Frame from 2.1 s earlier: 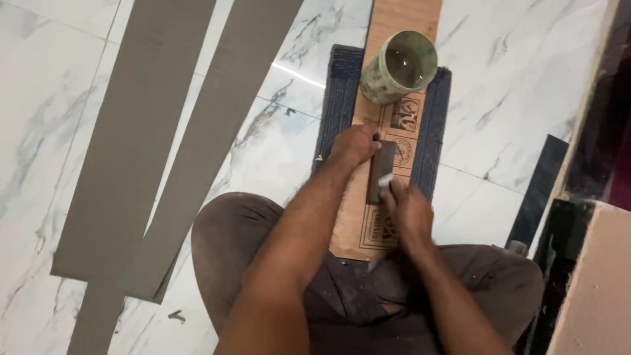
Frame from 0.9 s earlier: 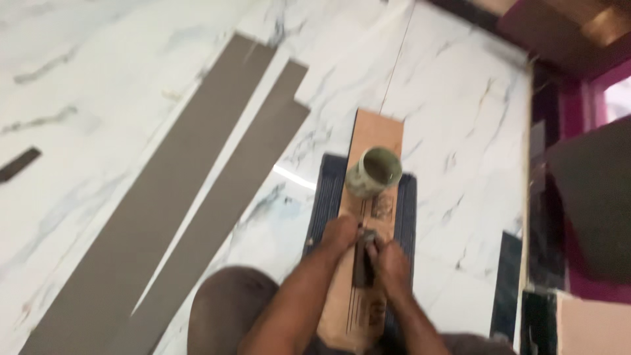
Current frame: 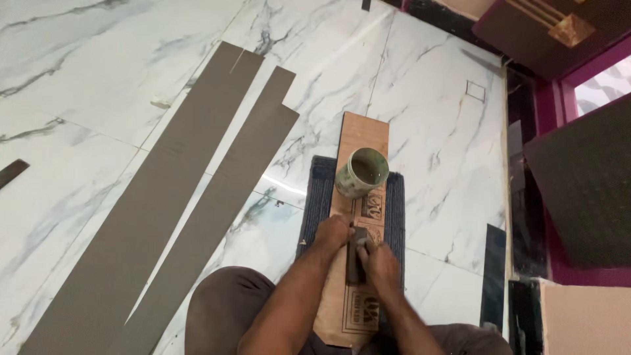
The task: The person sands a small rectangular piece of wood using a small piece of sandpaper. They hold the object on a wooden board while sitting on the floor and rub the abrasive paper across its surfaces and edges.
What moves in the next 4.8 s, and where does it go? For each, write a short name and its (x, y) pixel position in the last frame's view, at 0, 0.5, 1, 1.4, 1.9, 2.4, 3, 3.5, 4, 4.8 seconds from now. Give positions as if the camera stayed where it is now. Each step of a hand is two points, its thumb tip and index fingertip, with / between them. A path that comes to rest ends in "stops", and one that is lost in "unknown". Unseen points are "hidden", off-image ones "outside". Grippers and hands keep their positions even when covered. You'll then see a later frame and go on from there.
small flat metal blade: (364, 246) (363, 246) (356, 247) (355, 257) (353, 269) (354, 264) (355, 248) (357, 253) (358, 244) (358, 243)
left hand: (353, 232)/(349, 227) (350, 233)/(346, 230) (342, 232)/(339, 234) (345, 230)/(338, 225) (345, 228)/(340, 221) (346, 230)/(340, 224) (345, 234)/(339, 228) (345, 239)/(340, 237) (348, 230)/(344, 224) (342, 230)/(340, 227)
right hand: (360, 252)/(367, 252) (358, 253)/(365, 255) (353, 252)/(357, 251) (348, 252)/(353, 250) (348, 254)/(353, 251) (349, 259)/(354, 257) (351, 253)/(361, 253) (352, 256)/(358, 253) (354, 251)/(361, 245) (353, 248)/(361, 241)

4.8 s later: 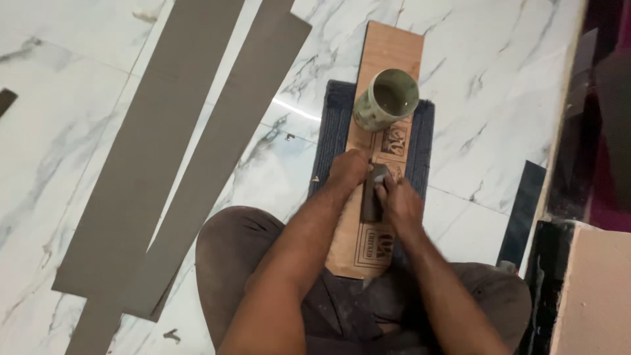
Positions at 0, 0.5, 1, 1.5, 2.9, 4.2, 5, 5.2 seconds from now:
small flat metal blade: (384, 183) (428, 204) (430, 199) (424, 202) (419, 207) (420, 207) (437, 207) (437, 207)
left hand: (368, 169)/(366, 164) (416, 178)/(405, 194) (418, 191)/(410, 194) (418, 187)/(404, 195) (420, 189)/(399, 200) (421, 193)/(405, 200) (444, 204)/(442, 194) (443, 204)/(445, 192)
right hand: (378, 189)/(387, 181) (419, 208)/(441, 191) (419, 207)/(441, 187) (416, 210)/(434, 191) (409, 214)/(429, 194) (409, 213)/(429, 193) (449, 210)/(431, 202) (449, 210)/(430, 201)

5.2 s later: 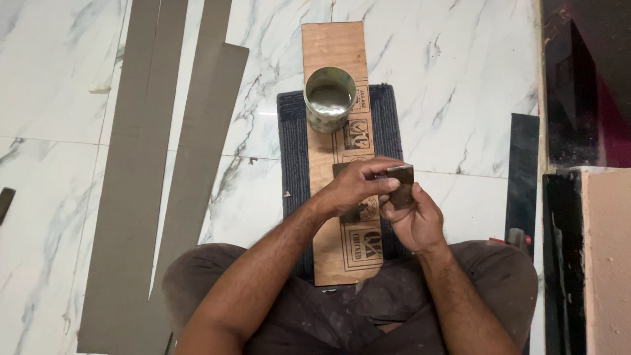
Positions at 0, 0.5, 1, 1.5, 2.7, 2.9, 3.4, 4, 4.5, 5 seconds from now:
small flat metal blade: (400, 185) (395, 188) (409, 187) (402, 175) (374, 120) (389, 184) (379, 197) (373, 205) (371, 207) (370, 213)
left hand: (397, 183)/(406, 167) (398, 173)/(393, 176) (393, 171)/(395, 173) (352, 169)/(348, 164) (344, 167)/(341, 164) (346, 170)/(345, 166) (353, 168)/(345, 162) (356, 166)/(349, 159) stops
right hand: (419, 184)/(396, 179) (413, 186)/(387, 185) (427, 185)/(402, 180) (410, 178)/(403, 156) (386, 123)/(389, 108) (398, 187)/(397, 175) (375, 207)/(384, 187) (371, 214)/(380, 198) (366, 215)/(377, 199) (365, 220)/(376, 205)

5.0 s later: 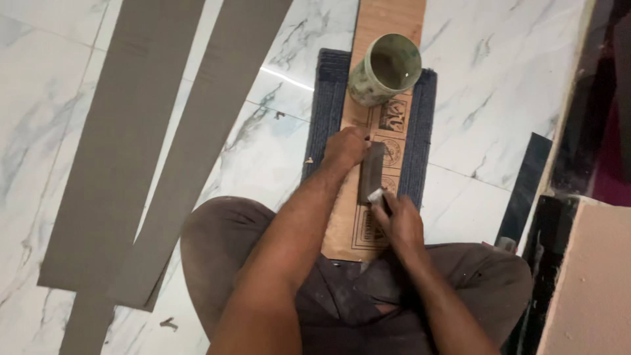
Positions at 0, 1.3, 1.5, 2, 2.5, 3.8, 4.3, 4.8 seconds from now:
small flat metal blade: (381, 200) (382, 186) (379, 192) (381, 178) (384, 163) (380, 185) (383, 171) (384, 162)
right hand: (376, 206)/(387, 193) (378, 192)/(389, 182) (374, 196)/(383, 186) (375, 182)/(386, 179) (377, 169)/(386, 165) (376, 189)/(387, 182) (377, 177)/(386, 171) (377, 169)/(390, 161)

